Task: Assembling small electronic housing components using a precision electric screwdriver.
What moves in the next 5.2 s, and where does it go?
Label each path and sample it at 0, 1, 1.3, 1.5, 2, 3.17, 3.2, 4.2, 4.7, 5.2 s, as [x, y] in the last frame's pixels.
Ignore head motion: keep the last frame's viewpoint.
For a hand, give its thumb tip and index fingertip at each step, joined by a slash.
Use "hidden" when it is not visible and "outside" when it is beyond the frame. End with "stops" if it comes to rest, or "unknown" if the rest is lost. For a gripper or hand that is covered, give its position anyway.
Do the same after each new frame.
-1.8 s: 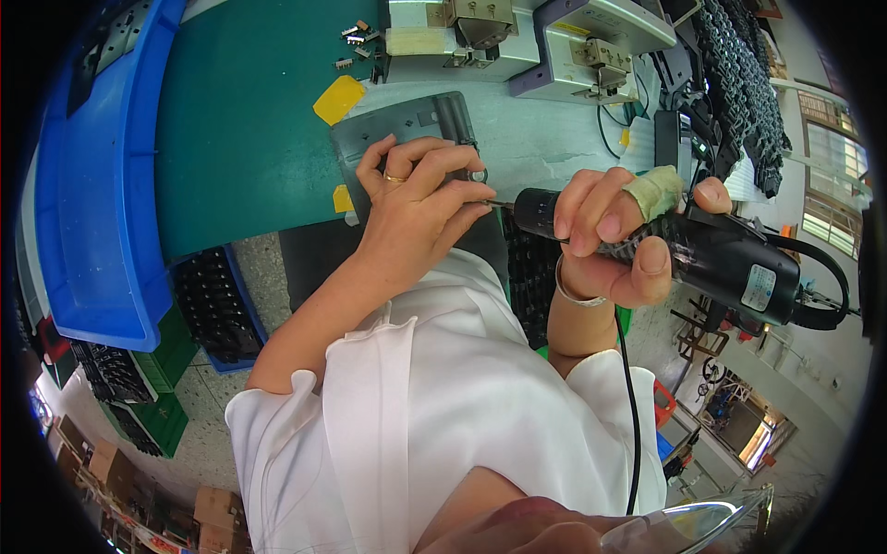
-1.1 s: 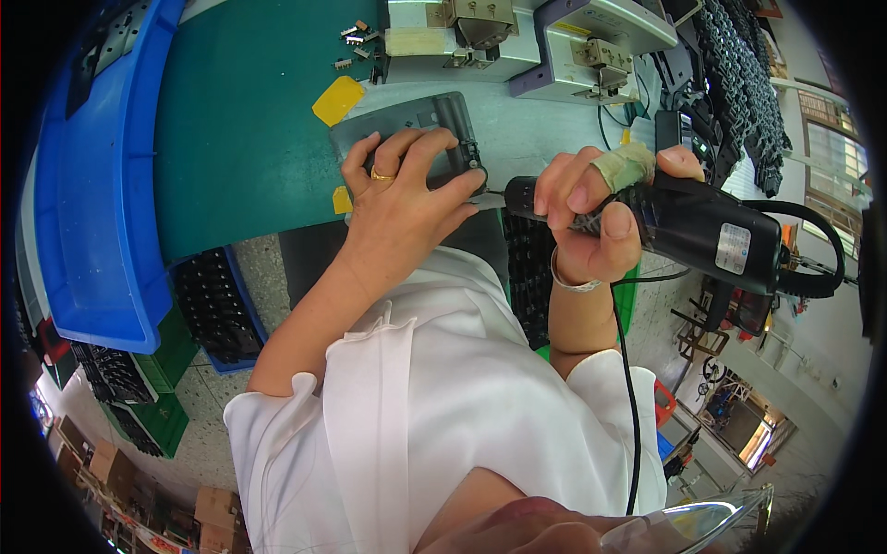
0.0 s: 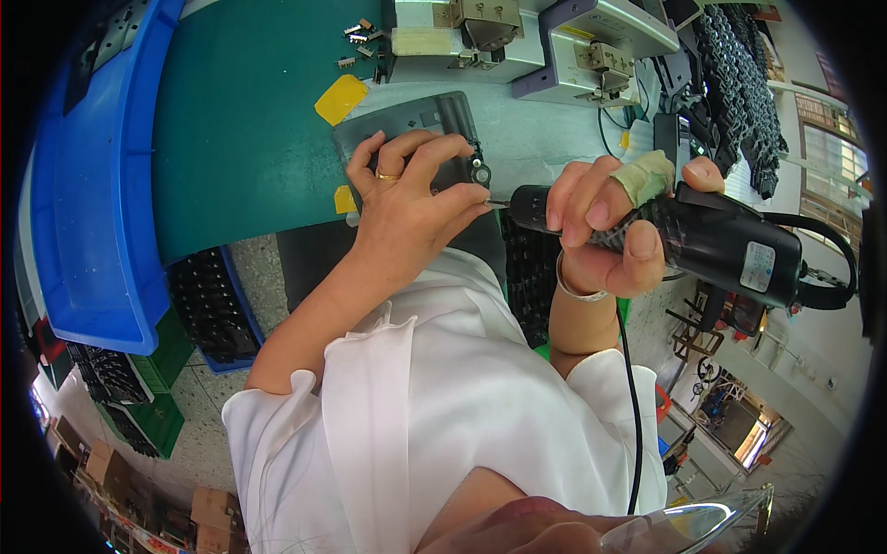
black electric screwdriver: [676, 235] [637, 212] [644, 236] [688, 209] [749, 171] [637, 182] [631, 182] [557, 193] [543, 160] [754, 176]
left hand: [474, 216]/[478, 201] [462, 206]/[477, 186] [467, 216]/[480, 187] [461, 214]/[476, 188] [459, 212]/[471, 187] [427, 219]/[425, 197] [426, 218]/[424, 197] [421, 215]/[416, 201] [423, 212]/[416, 197] [429, 206]/[424, 196]
right hand: [656, 247]/[705, 148] [563, 196]/[625, 145] [569, 208]/[646, 186] [650, 171]/[701, 147] [735, 119]/[772, 126] [561, 173]/[609, 108] [549, 173]/[598, 109] [454, 184]/[528, 117] [452, 172]/[505, 110] [735, 123]/[771, 129]

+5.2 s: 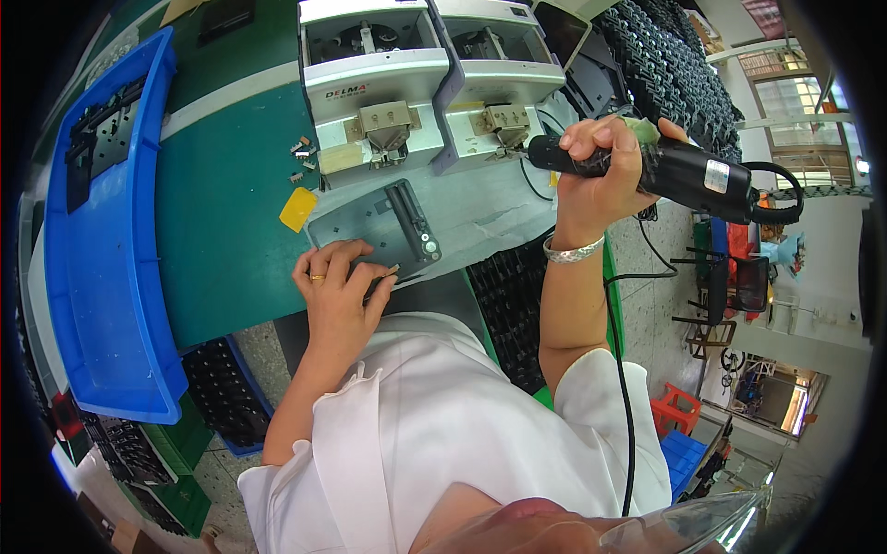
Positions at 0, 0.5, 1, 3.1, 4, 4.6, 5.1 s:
black electric screwdriver: [657, 169] [645, 136] [578, 224] [461, 296] [569, 213] [559, 205] [566, 219]
black housing plate with hinge: [374, 235] [375, 237] [371, 239] [365, 242] [233, 153] stops
black housing plate with hinge: [114, 133] [114, 133] [114, 133] [114, 133] [114, 133] [133, 121] [140, 116]
left hand: [386, 283]/[379, 276] [386, 285]/[379, 276] [394, 287]/[382, 271] [377, 293]/[357, 247] [277, 186]/[216, 170] [160, 89]/[133, 87] [165, 87]/[129, 88]
right hand: [619, 128]/[665, 114] [595, 101]/[638, 82] [552, 212]/[589, 150] [390, 288]/[436, 251] [535, 203]/[551, 164] [527, 192]/[557, 160] [540, 203]/[567, 167]

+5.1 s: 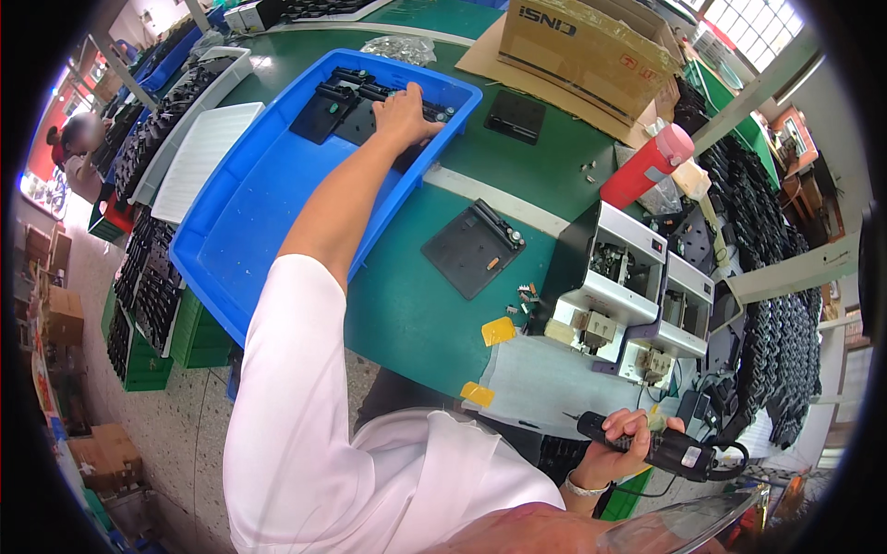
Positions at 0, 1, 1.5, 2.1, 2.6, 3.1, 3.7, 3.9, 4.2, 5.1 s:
black electric screwdriver: [651, 445] [689, 392] [681, 369] [652, 421] [630, 429] [616, 436] [598, 441] [629, 426] [680, 406] [681, 371]
black housing plate with hinge: [409, 127] [490, 392] [499, 385] [498, 379] [498, 379] [497, 380] [496, 380] [498, 380] [506, 376] [508, 375]
left hand: [444, 129]/[415, 95] [496, 428]/[542, 374] [510, 421]/[552, 376] [509, 418]/[525, 418] [507, 415]/[522, 417] [508, 416]/[520, 419] [498, 417]/[523, 415] [502, 419]/[525, 415] [509, 417]/[533, 410] [508, 418]/[532, 409]
right hand: [646, 429]/[671, 414] [667, 358]/[706, 347] [639, 337]/[681, 322] [629, 405]/[669, 377] [596, 414]/[633, 389] [583, 420]/[625, 396] [562, 410]/[600, 408] [598, 411]/[635, 390] [672, 378]/[709, 364] [643, 349]/[681, 320]

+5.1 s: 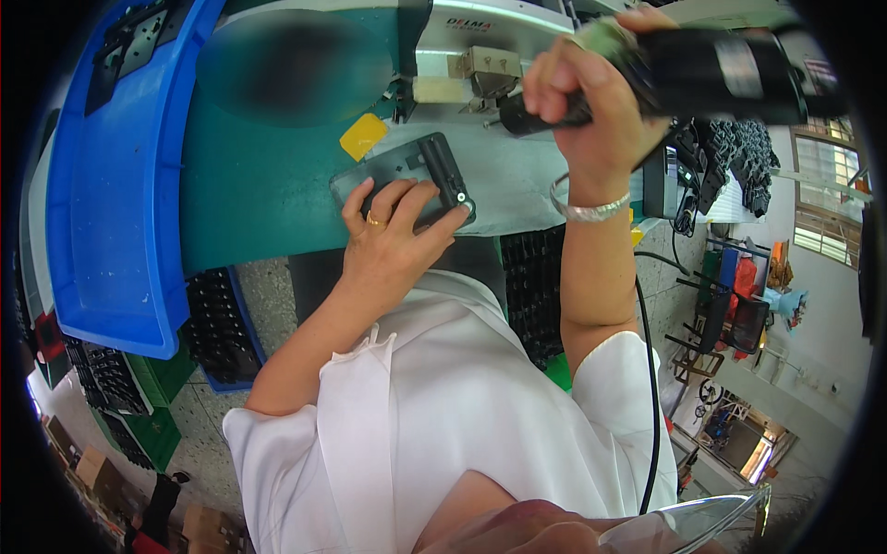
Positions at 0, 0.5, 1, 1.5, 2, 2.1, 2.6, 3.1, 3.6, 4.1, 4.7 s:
black electric screwdriver: [658, 80] [618, 214] [612, 219] [598, 239] [713, 221] [724, 208] [722, 193] [725, 171] [723, 163] [586, 230] [557, 212]
left hand: [439, 243]/[460, 218] [441, 241]/[461, 215] [441, 242]/[461, 215] [443, 241]/[462, 214] [434, 253]/[454, 232] [405, 285]/[428, 286] [289, 348]/[286, 336] [288, 357]/[286, 346] [291, 355]/[285, 348] [411, 256]/[414, 236] [416, 251]/[421, 229]
right hand: [578, 57]/[620, 7] [563, 217]/[602, 156] [559, 216]/[600, 157] [528, 218]/[582, 191] [708, 189]/[738, 181] [721, 176]/[751, 173] [706, 156]/[742, 150] [696, 127]/[731, 121] [699, 129]/[729, 111] [514, 216]/[569, 164] [475, 205]/[528, 160]

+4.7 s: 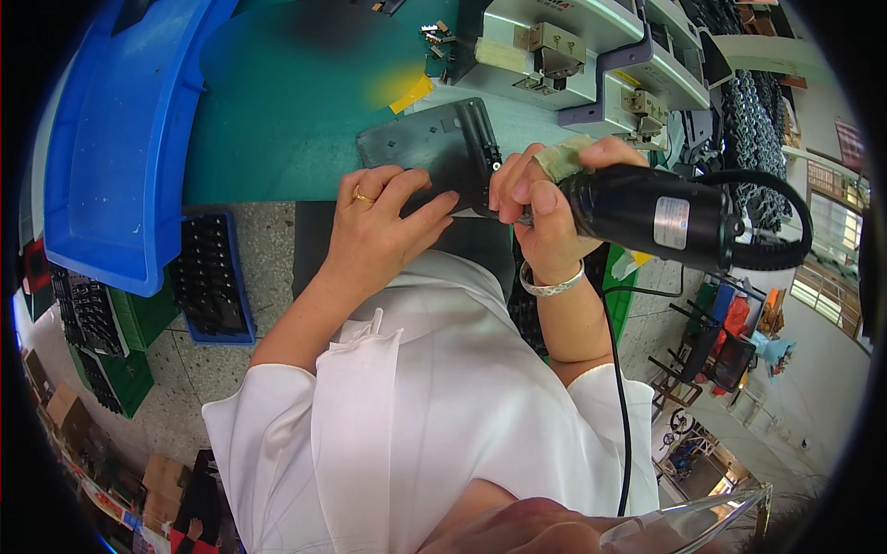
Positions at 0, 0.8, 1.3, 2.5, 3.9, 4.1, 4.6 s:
black electric screwdriver: [610, 205] [754, 243] [754, 212] [605, 212] [690, 203] [671, 195] [697, 229]
black housing plate with hinge: [340, 22] [340, 22] [340, 22] [340, 22] [340, 22] [340, 22] outside
black housing plate with hinge: [427, 155] [455, 148] [451, 151] [448, 156] [288, 79] [249, 63] [329, 35]
left hand: [438, 222]/[451, 200] [439, 214]/[451, 191] [436, 216]/[449, 189] [446, 213]/[449, 190] [283, 170]/[250, 88] [229, 73]/[213, 37] outside
right hand: [528, 179]/[588, 147] [757, 207]/[785, 213] [741, 165]/[774, 175] [533, 183]/[596, 141] [658, 168]/[687, 159] [636, 165]/[669, 150] [607, 245]/[633, 222]

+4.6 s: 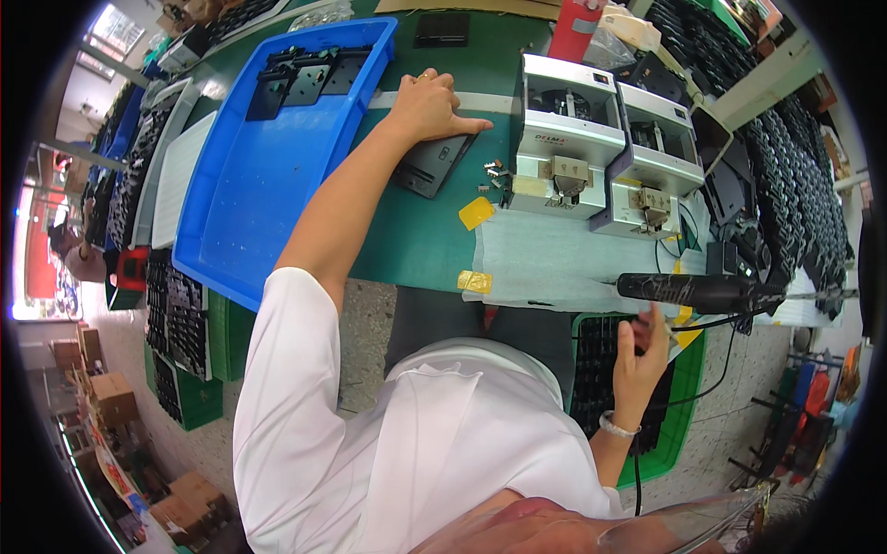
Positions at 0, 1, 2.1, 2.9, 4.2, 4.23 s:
black housing plate with hinge: [443, 138] [467, 175] [619, 456] [621, 452] hidden hidden
black housing plate with hinge: [423, 166] [451, 198] [615, 455] [615, 451] hidden hidden
left hand: [485, 127]/[448, 111] [443, 155]/[418, 128] [526, 184]/[510, 157] [563, 212]/[555, 192] [546, 256]/[550, 242] [537, 261]/[543, 249]
right hand: [637, 325]/[662, 302] [454, 182]/[464, 165] [618, 455]/[621, 464] [619, 452]/[633, 459] [626, 434]/[624, 434] [622, 436]/[619, 436]

